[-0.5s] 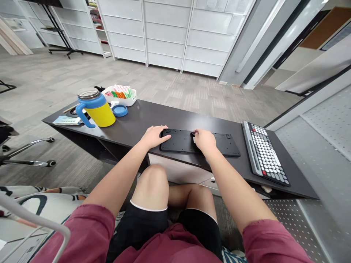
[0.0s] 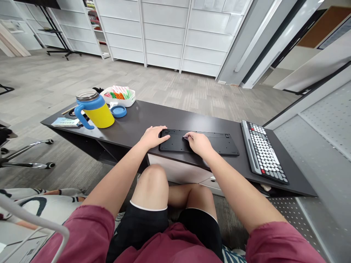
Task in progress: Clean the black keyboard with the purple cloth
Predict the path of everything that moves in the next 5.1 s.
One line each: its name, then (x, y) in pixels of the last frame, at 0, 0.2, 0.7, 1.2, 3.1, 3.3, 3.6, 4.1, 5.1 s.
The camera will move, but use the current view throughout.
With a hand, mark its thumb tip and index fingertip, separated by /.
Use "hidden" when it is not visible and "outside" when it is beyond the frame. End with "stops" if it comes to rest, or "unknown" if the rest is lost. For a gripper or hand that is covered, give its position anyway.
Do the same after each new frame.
purple cloth: (187, 138) (201, 134) (188, 133) (187, 132) (185, 148) (236, 137) (231, 145) (210, 149) (240, 216)
left hand: (169, 136)/(168, 129) (169, 136)/(168, 128) (172, 140)/(168, 128) (171, 139)/(168, 128) (164, 129)/(167, 132) (166, 133)/(167, 132) (165, 133)/(166, 131) (164, 132)/(166, 130) (177, 136)/(173, 126)
right hand: (191, 136)/(187, 137) (203, 134)/(199, 135) (192, 132)/(188, 133) (191, 132)/(188, 134) (192, 140)/(189, 140) (244, 134)/(238, 130) (235, 148)/(233, 145) (206, 154)/(203, 147) (247, 210)/(241, 208)

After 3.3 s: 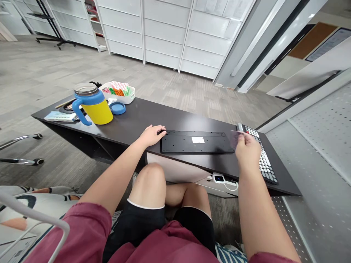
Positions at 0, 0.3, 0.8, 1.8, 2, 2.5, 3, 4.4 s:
black keyboard: (197, 142) (195, 142) (194, 144) (193, 142) (195, 141) (193, 145) (202, 172) (312, 176)
purple cloth: (233, 139) (228, 146) (208, 149) (234, 213) (237, 242) outside (228, 258) (315, 224)
left hand: (166, 132)/(167, 131) (164, 132)/(166, 130) (164, 131)/(165, 129) (177, 136)/(173, 125) (182, 153)/(183, 132) (174, 156)/(179, 141) (192, 173)/(185, 177) (212, 214)/(202, 214)
right hand: (241, 136)/(235, 132) (231, 149)/(229, 147) (204, 154)/(201, 148) (240, 207)/(235, 206) (244, 235)/(237, 237) outside (227, 238)/(218, 238) (323, 208)/(321, 207)

